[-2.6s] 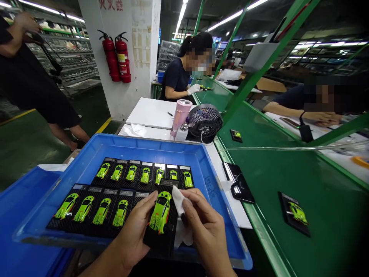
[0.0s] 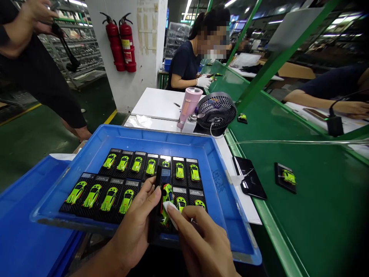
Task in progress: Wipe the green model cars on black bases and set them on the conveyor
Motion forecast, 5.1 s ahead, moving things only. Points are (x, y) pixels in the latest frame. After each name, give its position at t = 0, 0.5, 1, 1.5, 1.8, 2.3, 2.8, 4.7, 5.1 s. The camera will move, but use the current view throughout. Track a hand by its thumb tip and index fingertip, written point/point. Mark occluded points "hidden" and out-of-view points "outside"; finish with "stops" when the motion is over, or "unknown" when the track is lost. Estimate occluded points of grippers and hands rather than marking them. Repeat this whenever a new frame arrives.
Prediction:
white wiping cloth: (170, 211) (185, 225) (180, 222) (174, 221) (171, 211) (186, 209) (190, 210) hidden hidden
green model car on black base: (164, 204) (158, 198) (157, 197) (156, 196) (156, 198) (159, 214) (159, 234) hidden hidden
left hand: (161, 186)/(160, 175) (153, 179)/(171, 185) (155, 178)/(170, 180) (151, 182)/(162, 182) (151, 182)/(161, 183) (154, 189)/(171, 199) (157, 201)/(177, 219) (114, 164)/(105, 145) (115, 164)/(110, 145)
right hand: (183, 224)/(168, 205) (194, 213)/(183, 200) (186, 215)/(175, 197) (180, 215)/(169, 196) (180, 212)/(165, 197) (196, 205)/(181, 190) (200, 211)/(178, 197) unknown

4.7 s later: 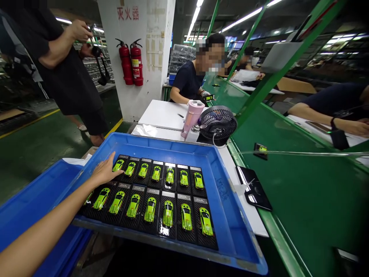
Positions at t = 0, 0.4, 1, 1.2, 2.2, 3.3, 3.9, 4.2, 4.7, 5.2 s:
white wiping cloth: hidden hidden (240, 205) (240, 204) (214, 152) (202, 137) (186, 216) (188, 220) (185, 215) (192, 229)
green model car on black base: (118, 165) (122, 166) (122, 164) (121, 162) (117, 160) (122, 155) (177, 202) (179, 203) (177, 201) (173, 198)
left hand: (123, 169)/(115, 151) (124, 170)/(120, 151) (121, 169)/(119, 151) (117, 166)/(116, 150) (115, 153)/(112, 150) (124, 151)/(129, 151) (161, 186)/(160, 178) (162, 185)/(160, 177) (164, 184)/(166, 177) (163, 181)/(167, 176)

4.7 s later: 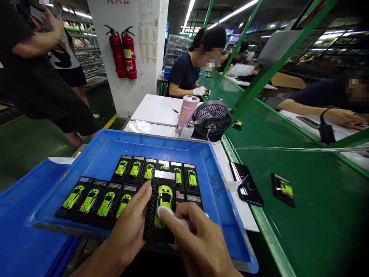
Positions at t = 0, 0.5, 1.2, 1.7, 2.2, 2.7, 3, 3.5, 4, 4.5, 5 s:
white wiping cloth: (173, 219) (180, 236) (178, 220) (189, 217) (190, 216) (178, 203) (201, 216) (179, 217) (170, 212) (189, 237) hidden
green model car on black base: (163, 206) (159, 203) (161, 205) (159, 211) (155, 229) (148, 243) (147, 212) (153, 197) (153, 198) (151, 197) hidden
left hand: (152, 185)/(156, 176) (152, 182)/(157, 175) (153, 184)/(157, 176) (154, 187)/(160, 183) (157, 198)/(171, 210) (157, 205)/(171, 222) (147, 187)/(163, 197) (147, 185)/(159, 186) (147, 186)/(158, 187) (143, 184)/(148, 178) (146, 188)/(149, 171)
right hand: (181, 223)/(161, 208) (189, 222)/(171, 209) (188, 221)/(176, 206) (191, 213)/(178, 199) (190, 205)/(175, 195) (189, 209)/(165, 206) (210, 208)/(193, 197) (183, 212)/(172, 197) (179, 211)/(164, 195) (190, 209)/(186, 207) unknown

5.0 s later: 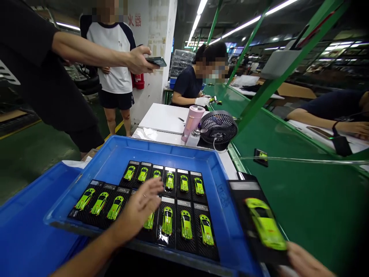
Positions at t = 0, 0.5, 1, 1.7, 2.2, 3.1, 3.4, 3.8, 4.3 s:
white wiping cloth: hidden hidden (250, 195) (199, 147) (201, 142) (188, 218) (201, 228) (198, 230) (200, 226)
green model car on black base: (130, 172) (130, 172) (128, 167) (126, 156) (124, 161) (176, 208) (176, 209) (179, 223) (168, 241)
left hand: (157, 193)/(158, 176) (130, 173)/(126, 167) (128, 171)/(125, 166) (126, 166)/(128, 156) (127, 156)/(127, 156) (160, 192)/(159, 184) (164, 189)/(165, 182) (171, 200)/(175, 197) (167, 211)/(174, 215)

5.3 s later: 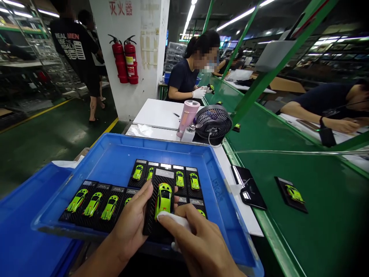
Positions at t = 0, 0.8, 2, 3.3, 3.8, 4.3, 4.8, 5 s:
white wiping cloth: (176, 222) (190, 237) (183, 231) (210, 269) (231, 224) (247, 189) (195, 141) (196, 142)
green model car on black base: (163, 202) (165, 206) (161, 200) (190, 201) hidden hidden hidden hidden
green model car on black base: (138, 172) (138, 172) (138, 172) (138, 172) (138, 172) (130, 165) stops
left hand: (157, 184)/(163, 175) (157, 186)/(161, 176) (152, 187)/(165, 189) (148, 178)/(154, 164) (142, 178)/(135, 162) (127, 175)/(130, 158) (125, 170)/(130, 154) (130, 161)/(128, 152)
right hand: (183, 227)/(161, 213) (194, 226)/(183, 210) (187, 223)/(178, 205) (210, 222)/(206, 214) unknown

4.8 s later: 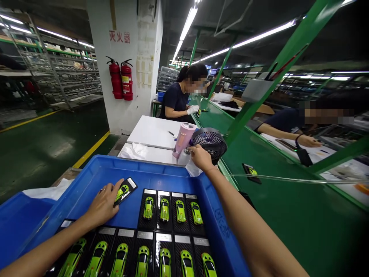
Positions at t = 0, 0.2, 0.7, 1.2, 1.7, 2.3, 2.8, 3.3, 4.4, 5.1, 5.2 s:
white wiping cloth: (194, 165) (194, 166) (207, 203) outside outside outside outside outside outside outside outside
green model car on black base: (122, 192) (122, 196) (124, 207) outside outside outside outside outside outside outside outside
left hand: (117, 203)/(123, 181) (123, 191)/(120, 178) (127, 184)/(123, 193) (168, 259)/(161, 236) (161, 250)/(156, 232) (163, 243)/(158, 222) (159, 244)/(155, 226) (163, 250)/(158, 224) outside outside outside
right hand: (188, 152)/(190, 149) (187, 153)/(189, 149) (210, 185)/(204, 174) outside outside/(196, 271) outside outside outside outside outside outside/(185, 272)

